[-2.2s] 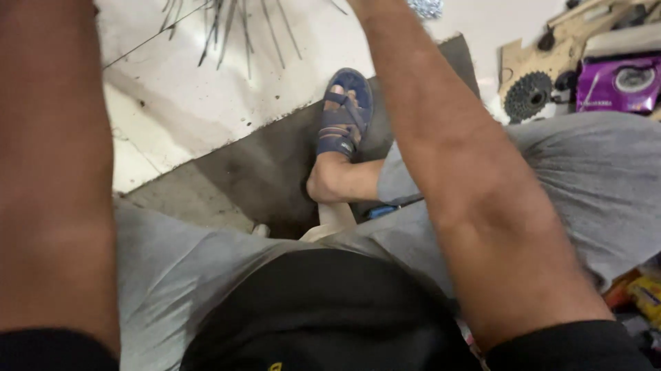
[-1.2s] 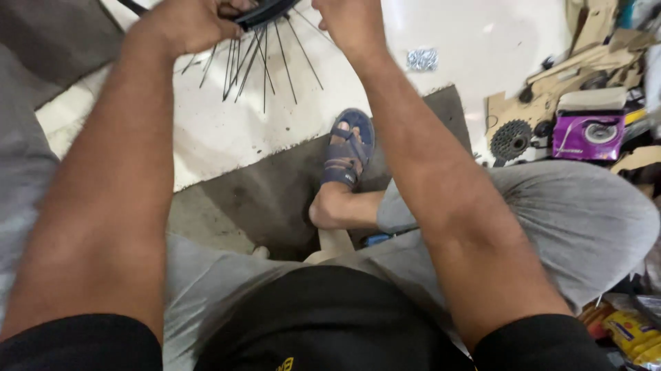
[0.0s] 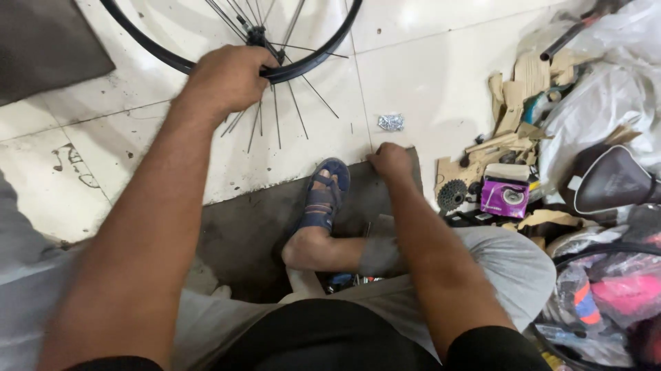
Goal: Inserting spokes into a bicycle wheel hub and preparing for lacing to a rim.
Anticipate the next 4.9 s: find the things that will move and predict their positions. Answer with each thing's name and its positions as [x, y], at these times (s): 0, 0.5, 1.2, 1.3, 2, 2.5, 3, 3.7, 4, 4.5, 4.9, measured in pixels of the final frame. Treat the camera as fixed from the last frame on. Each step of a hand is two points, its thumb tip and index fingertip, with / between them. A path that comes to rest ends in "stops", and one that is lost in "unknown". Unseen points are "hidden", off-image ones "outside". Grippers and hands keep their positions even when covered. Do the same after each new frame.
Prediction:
black bicycle rim: [232, 31] [246, 21] [247, 7] [246, 6] [245, 10] [241, 15] [242, 18] [241, 20] [242, 21] [241, 23] [234, 26]
black wheel hub with spokes: [263, 45] [280, 44] [283, 37] [282, 37] [278, 39] [274, 41] [273, 43] [272, 44] [273, 45] [278, 45] [283, 47]
left hand: [266, 85]/[274, 67] [272, 87]/[282, 68] [279, 82]/[282, 67] [279, 83]/[283, 68] [277, 85]/[282, 70] [274, 86]/[279, 72] [274, 86]/[281, 74] [272, 88]/[280, 75] [272, 87]/[281, 76] [271, 89]/[285, 75] [278, 94]/[294, 75]
right hand: [375, 152]/[383, 150] [365, 147]/[372, 146] [365, 65]/[361, 60] [364, 64]/[359, 59] [358, 69]/[357, 66] [359, 64]/[363, 56] [363, 51]/[372, 39] [367, 48]/[368, 39] [365, 48]/[367, 42] [417, 54]/[413, 50] [387, 124]/[389, 120]

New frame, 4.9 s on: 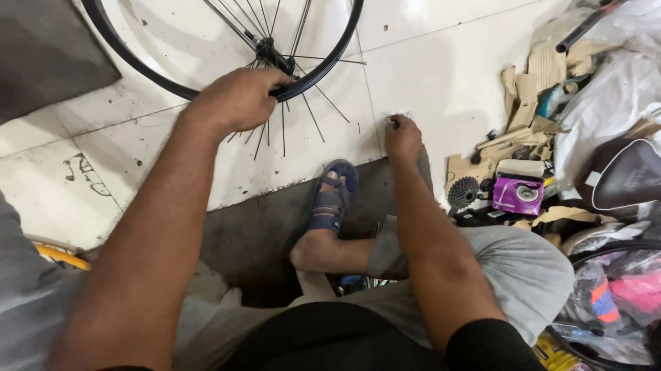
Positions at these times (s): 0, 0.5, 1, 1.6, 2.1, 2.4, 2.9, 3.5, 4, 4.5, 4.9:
black bicycle rim: [222, 39] [208, 40] [214, 40] [217, 44] [213, 42] [214, 32] [214, 24] [218, 23] [217, 23] stops
black wheel hub with spokes: [274, 57] [260, 56] [259, 59] [255, 62] [265, 62] [270, 60] [270, 61] [271, 58] [269, 58] stops
left hand: [271, 105]/[288, 84] [271, 102]/[283, 81] [296, 98]/[293, 83] stops
right hand: [390, 124]/[393, 120] [384, 122]/[387, 122] [341, 99]/[339, 90] [314, 107]/[312, 101] [314, 112]/[313, 102] [315, 111]/[315, 103] [314, 110]/[314, 102] [308, 103]/[322, 108] [303, 100]/[319, 107] stops

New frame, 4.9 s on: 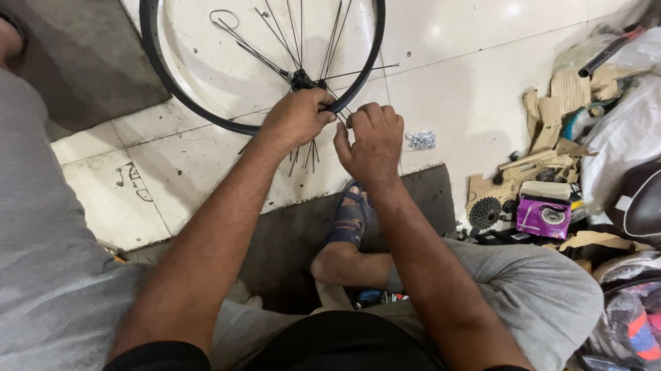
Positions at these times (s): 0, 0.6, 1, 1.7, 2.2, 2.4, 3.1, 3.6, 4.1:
black bicycle rim: [262, 54] [262, 42] [252, 37] [252, 51] [266, 54] [277, 56] [277, 58] stops
black wheel hub with spokes: [306, 81] [302, 83] [307, 91] [319, 91] [314, 95] [314, 101] [312, 93] [319, 96] [318, 96]
left hand: [335, 117]/[332, 104] [344, 122]/[330, 111] [340, 150]/[326, 134] [301, 157]/[297, 157] [276, 161]/[276, 161] [262, 156]/[271, 159] [263, 161]/[268, 163] stops
right hand: [337, 124]/[349, 126] [304, 37]/[319, 39] [288, 80]/[296, 74] [296, 64]/[309, 62] [351, 111]/[354, 107] [347, 120]/[352, 110] [336, 99]/[343, 97] [350, 89]/[352, 83] [342, 88]/[350, 79]

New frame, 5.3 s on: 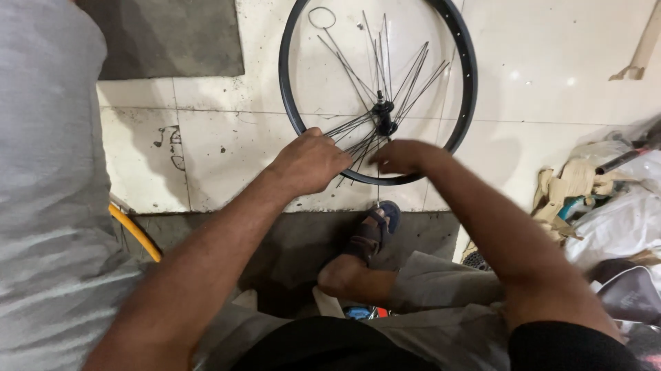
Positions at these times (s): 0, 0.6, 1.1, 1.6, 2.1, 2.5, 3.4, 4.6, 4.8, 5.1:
black bicycle rim: [378, 82] [378, 84] [382, 84] [382, 89] [380, 104] [377, 115] [371, 110] [376, 106] stops
black wheel hub with spokes: [383, 116] [371, 102] [370, 96] [371, 90] [377, 112] [385, 112] [365, 113] [374, 116] stops
left hand: [333, 166]/[335, 170] [334, 167]/[334, 172] [333, 168]/[334, 174] [338, 171]/[335, 177] [343, 175]/[343, 182] [329, 179]/[333, 182] [319, 190]/[322, 189] [393, 80]/[390, 76] [390, 83]/[387, 79] [349, 48]/[342, 44]
right hand: [386, 164]/[380, 157] [372, 140]/[370, 129] [357, 79]/[371, 78] [363, 68]/[376, 75] [378, 83]/[388, 89] [396, 92]/[404, 97] [366, 99]/[374, 103] [375, 111]/[383, 111] stops

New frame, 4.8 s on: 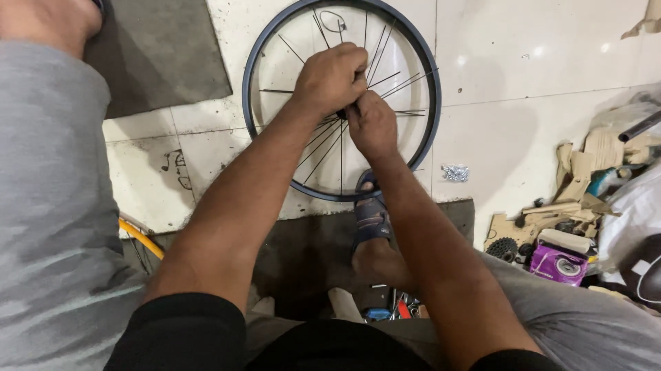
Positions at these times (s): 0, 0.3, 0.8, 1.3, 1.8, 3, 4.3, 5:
left hand: [356, 74]/[353, 70] [313, 47]/[307, 44] [357, 53]/[359, 50] [365, 54]/[368, 53] [360, 67]/[360, 60] [325, 127]/[324, 122] [336, 210]/[336, 202] [346, 212]/[342, 207]

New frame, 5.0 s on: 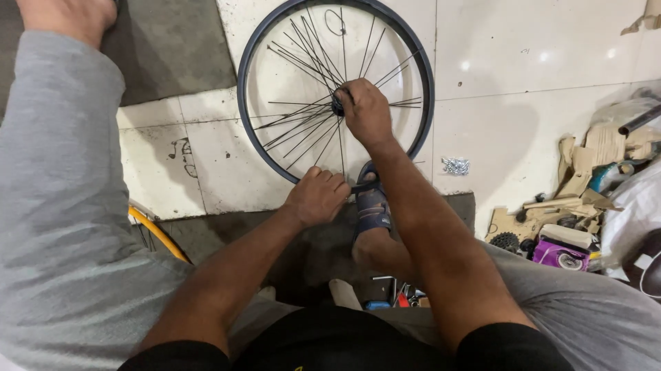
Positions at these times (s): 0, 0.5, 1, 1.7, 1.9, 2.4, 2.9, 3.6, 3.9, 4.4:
left hand: [344, 197]/[340, 193] [336, 110]/[334, 89] [351, 97]/[346, 94] [350, 93]/[344, 90] [349, 93]/[343, 89] [347, 99]/[343, 90] stops
right hand: [337, 92]/[343, 90] [346, 90]/[346, 90] [393, 90]/[388, 85] [352, 152]/[363, 149] [361, 108]/[364, 105] [350, 81]/[344, 80] [354, 74]/[353, 66] [356, 93]/[350, 98] [356, 93]/[352, 98] [355, 94]/[347, 104]

